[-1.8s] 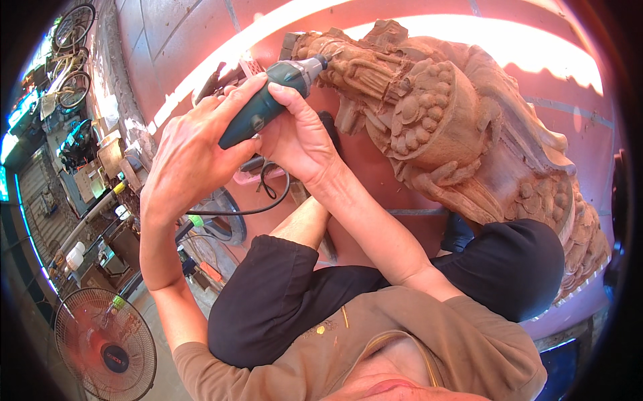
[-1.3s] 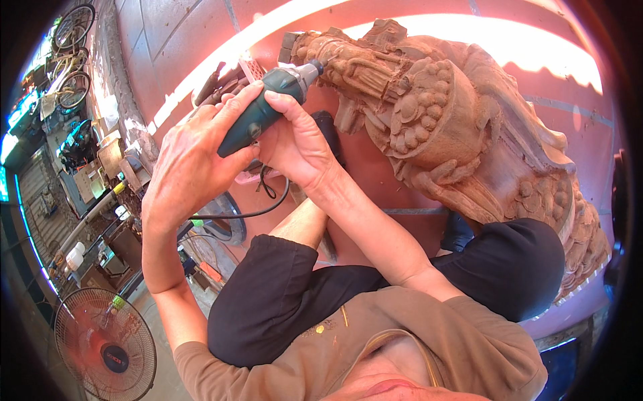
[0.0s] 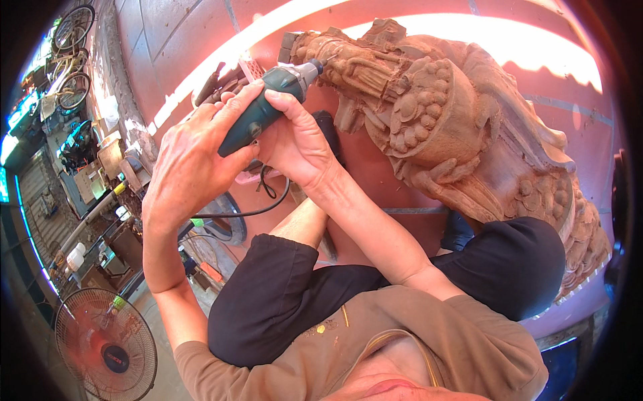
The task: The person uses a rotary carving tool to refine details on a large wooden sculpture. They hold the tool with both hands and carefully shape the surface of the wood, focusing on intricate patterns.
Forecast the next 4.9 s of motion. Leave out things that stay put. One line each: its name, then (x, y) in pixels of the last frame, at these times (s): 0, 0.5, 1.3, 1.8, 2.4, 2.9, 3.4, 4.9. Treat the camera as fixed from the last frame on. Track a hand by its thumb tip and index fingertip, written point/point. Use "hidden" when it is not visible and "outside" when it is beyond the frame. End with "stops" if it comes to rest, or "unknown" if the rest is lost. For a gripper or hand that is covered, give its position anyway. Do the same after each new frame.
green rotary carving tool: (267, 105) (270, 100) (266, 104) (268, 104) (268, 108) (266, 104) (267, 103) (275, 94)
left hand: (248, 146)/(257, 81) (250, 141)/(261, 73) (248, 143)/(261, 77) (249, 145)/(260, 79) (248, 147)/(259, 83) (248, 144)/(257, 78) (247, 143)/(259, 79) (254, 135)/(265, 71)
right hand: (266, 95)/(253, 70) (272, 83)/(253, 69) (268, 93)/(253, 66) (268, 93)/(250, 72) (269, 96)/(254, 67) (267, 91)/(249, 71) (269, 91)/(252, 69) (282, 77)/(256, 63)

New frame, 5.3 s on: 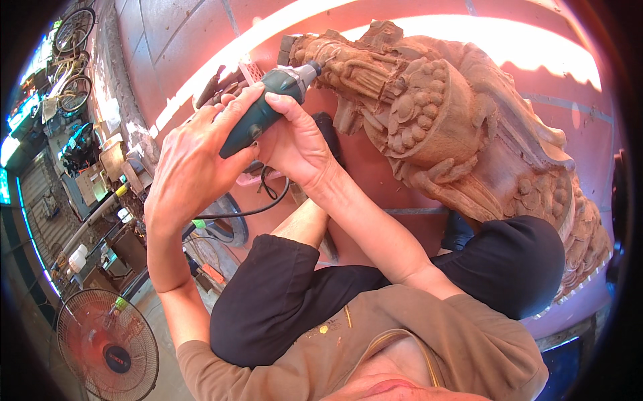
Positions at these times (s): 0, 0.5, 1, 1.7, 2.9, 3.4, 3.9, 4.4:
right hand: (267, 96)/(248, 77) (269, 95)/(249, 70) (276, 83)/(254, 70) (271, 94)/(251, 75) (279, 82)/(254, 68) (275, 86)/(252, 73) (268, 98)/(252, 85) (270, 98)/(251, 86)

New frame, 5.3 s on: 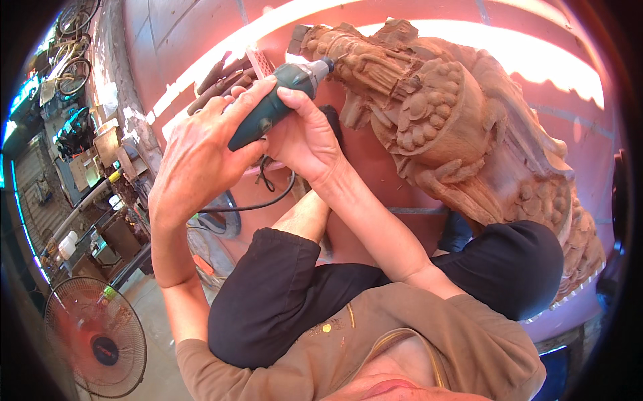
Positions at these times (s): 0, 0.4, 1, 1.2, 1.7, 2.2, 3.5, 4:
green rotary carving tool: (277, 102) (266, 133) (268, 137) (264, 129) (271, 111) (274, 107) (264, 89) (271, 82)
left hand: (256, 146)/(266, 78) (265, 175)/(248, 119) (268, 179)/(249, 122) (262, 175)/(248, 112) (264, 153)/(260, 86) (259, 150)/(262, 85) (235, 136)/(257, 62) (239, 129)/(266, 56)
right hand: (277, 90)/(255, 78) (261, 130)/(249, 120) (263, 136)/(255, 130) (262, 125)/(250, 118) (270, 99)/(253, 95) (275, 95)/(255, 88) (272, 70)/(245, 61) (280, 62)/(255, 54)

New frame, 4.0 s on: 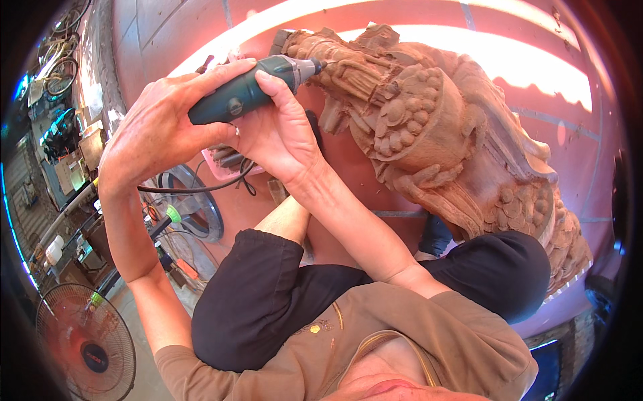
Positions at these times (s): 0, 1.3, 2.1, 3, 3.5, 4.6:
green rotary carving tool: (251, 89) (276, 64) (278, 63) (262, 78) (250, 84) (255, 85)
left hand: (219, 136)/(247, 63) (226, 101)/(270, 37) (235, 89)/(280, 36) (220, 122)/(261, 48) (216, 133)/(249, 55) (220, 130)/(256, 55)
right hand: (260, 70)/(236, 61) (294, 44)/(256, 34) (297, 43)/(259, 34) (274, 57)/(244, 50) (264, 65)/(236, 56) (269, 64)/(239, 54)

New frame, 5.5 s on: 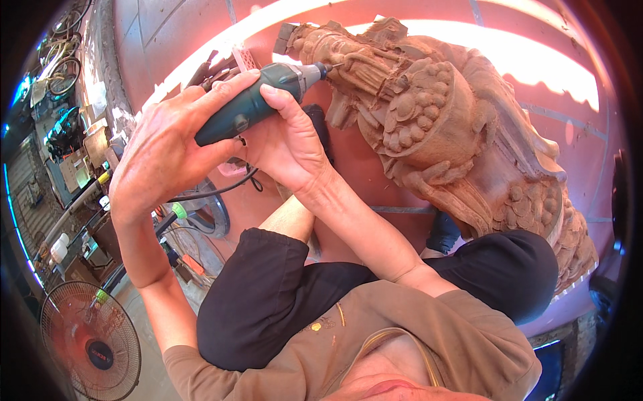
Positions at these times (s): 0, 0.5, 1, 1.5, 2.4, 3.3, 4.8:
green rotary carving tool: (257, 101) (263, 112) (275, 118) (277, 120) (277, 122) (267, 131) (268, 128)
left hand: (227, 144)/(253, 71) (243, 156)/(253, 87) (268, 162)/(260, 98) (267, 168)/(261, 102) (268, 166)/(261, 104) (261, 173)/(251, 112) (263, 171)/(251, 112)
right hand: (266, 85)/(240, 71) (264, 97)/(244, 93) (272, 104)/(263, 98) (274, 108)/(265, 101) (273, 111)/(266, 105) (264, 120)/(251, 116) (265, 116)/(253, 114)

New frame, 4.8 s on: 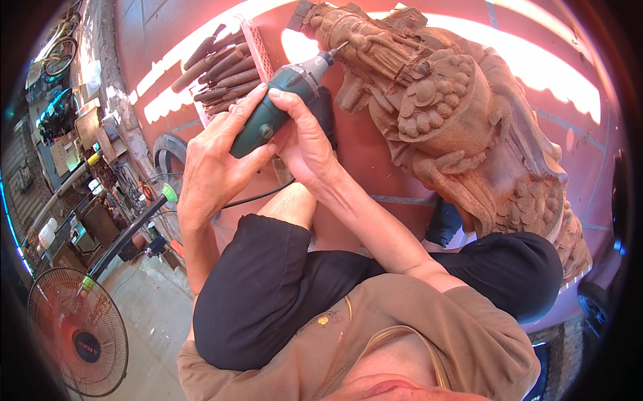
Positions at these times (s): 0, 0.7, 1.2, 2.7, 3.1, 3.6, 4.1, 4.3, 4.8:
left hand: (268, 149)/(262, 85) (266, 156)/(256, 94) (269, 148)/(260, 83) (271, 150)/(260, 90) (271, 148)/(260, 90) (271, 152)/(257, 95) (272, 156)/(258, 100) (273, 157)/(259, 102) (273, 151)/(260, 96)
right hand: (278, 89)/(262, 87) (269, 100)/(257, 97) (277, 89)/(262, 89) (275, 96)/(264, 94) (274, 95)/(264, 92) (270, 101)/(259, 99) (271, 107)/(261, 105) (271, 108)/(263, 107) (274, 102)/(267, 96)

